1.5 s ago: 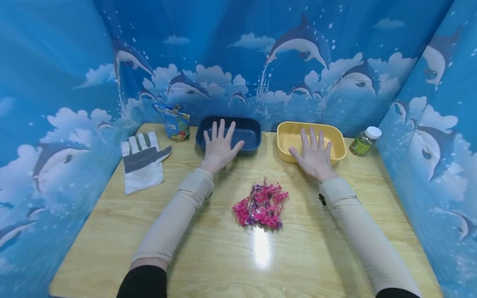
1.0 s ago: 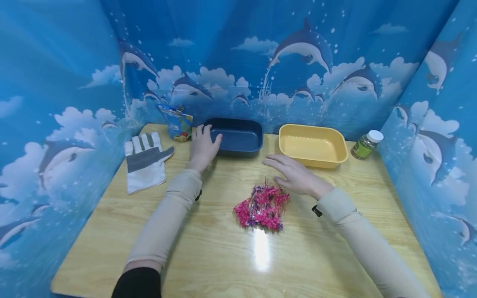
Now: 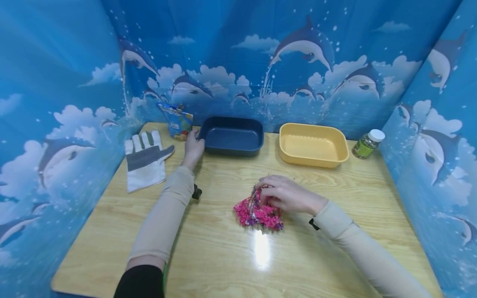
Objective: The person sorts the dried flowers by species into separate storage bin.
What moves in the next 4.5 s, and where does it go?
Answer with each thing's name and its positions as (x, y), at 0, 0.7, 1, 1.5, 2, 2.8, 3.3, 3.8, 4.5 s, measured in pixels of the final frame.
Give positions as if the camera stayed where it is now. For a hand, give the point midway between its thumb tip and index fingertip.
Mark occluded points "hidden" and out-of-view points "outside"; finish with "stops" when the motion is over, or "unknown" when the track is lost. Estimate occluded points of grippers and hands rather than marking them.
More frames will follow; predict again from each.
bright pink dried flower sprig: (267, 214) (259, 189) (252, 169) (242, 136) (231, 125) (213, 132) (210, 143) (214, 142) (214, 142)
right hand: (266, 203) (265, 184) (261, 166) (252, 138) (240, 129) (223, 136) (222, 137) (236, 128) (233, 181)

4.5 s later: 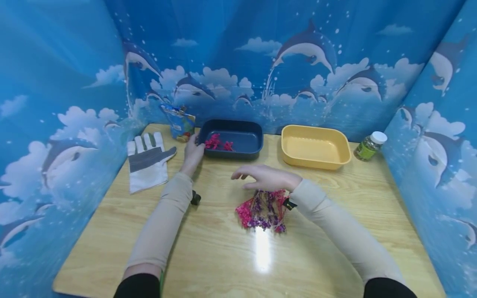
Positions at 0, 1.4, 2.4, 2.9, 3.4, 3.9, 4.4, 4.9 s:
bright pink dried flower sprig: (245, 214) (244, 211) (244, 179) (250, 172) (255, 159) (253, 149) (246, 132) (240, 124)
right hand: (236, 183) (243, 210) (242, 179) (247, 166) (254, 154) (251, 143) (245, 126) (238, 120)

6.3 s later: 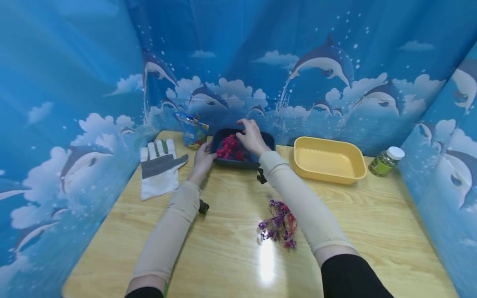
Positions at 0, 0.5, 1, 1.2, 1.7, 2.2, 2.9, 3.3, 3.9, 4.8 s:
coral pink dried flower sprig: (291, 220) (291, 220) (291, 220) (291, 220) (291, 220) (291, 220) (295, 213) (294, 209) (304, 196) (294, 161)
right hand: (236, 128) (245, 128) (255, 136) (263, 139) (285, 156) (292, 176) (290, 207) (292, 204) (303, 195) (291, 158)

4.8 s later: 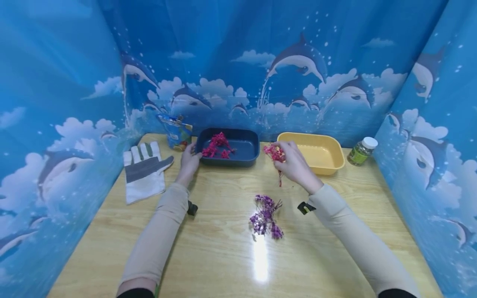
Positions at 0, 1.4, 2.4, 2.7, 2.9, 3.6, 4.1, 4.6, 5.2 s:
coral pink dried flower sprig: (275, 155) (244, 134) (242, 143) (247, 144) stops
left hand: (197, 147) (197, 148) (197, 147) (197, 148) (197, 148) (195, 146) (223, 141) (273, 186) (273, 214)
right hand: (273, 153) (243, 133) (242, 133) (247, 130) (253, 129) (302, 128) (330, 135) (345, 149) (340, 160)

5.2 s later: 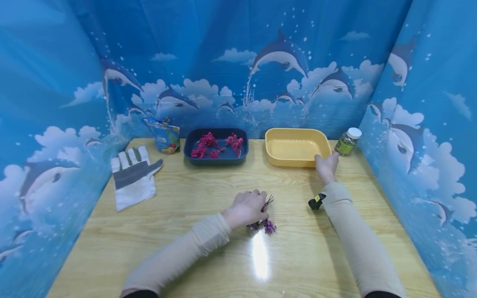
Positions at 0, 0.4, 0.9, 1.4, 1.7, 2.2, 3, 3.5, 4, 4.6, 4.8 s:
purple dried flower sprig: (251, 217) (250, 216) (250, 215) (248, 211) (242, 207) (244, 200) (254, 166) (258, 152) (261, 147) (264, 143) (267, 144)
yellow plastic storage bin: (297, 147) (297, 147) (295, 146) (294, 146) (295, 146) (294, 146) (290, 147) (288, 147) stops
left hand: (264, 209) (263, 207) (261, 208) (260, 201) (257, 202) (257, 190) (258, 151) (262, 137) (264, 133) stops
right hand: (326, 153) (326, 153) (323, 152) (322, 152) (321, 152) (321, 152) (317, 153) stops

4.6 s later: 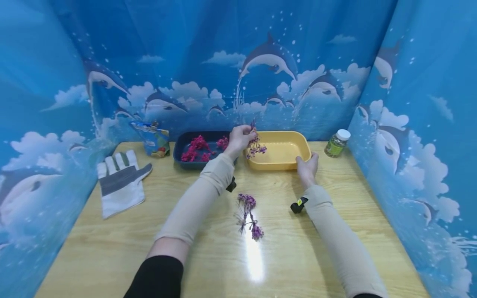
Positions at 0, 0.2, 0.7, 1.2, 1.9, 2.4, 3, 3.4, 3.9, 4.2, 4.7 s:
purple dried flower sprig: (247, 204) (247, 204) (247, 204) (247, 204) (247, 204) (247, 204) (244, 208) (244, 201) (253, 171) (257, 156) (262, 145)
left hand: (255, 132) (256, 132) (251, 135) (244, 132) (253, 165) (251, 205) (244, 209) (244, 201) (253, 173) (257, 158) (265, 147)

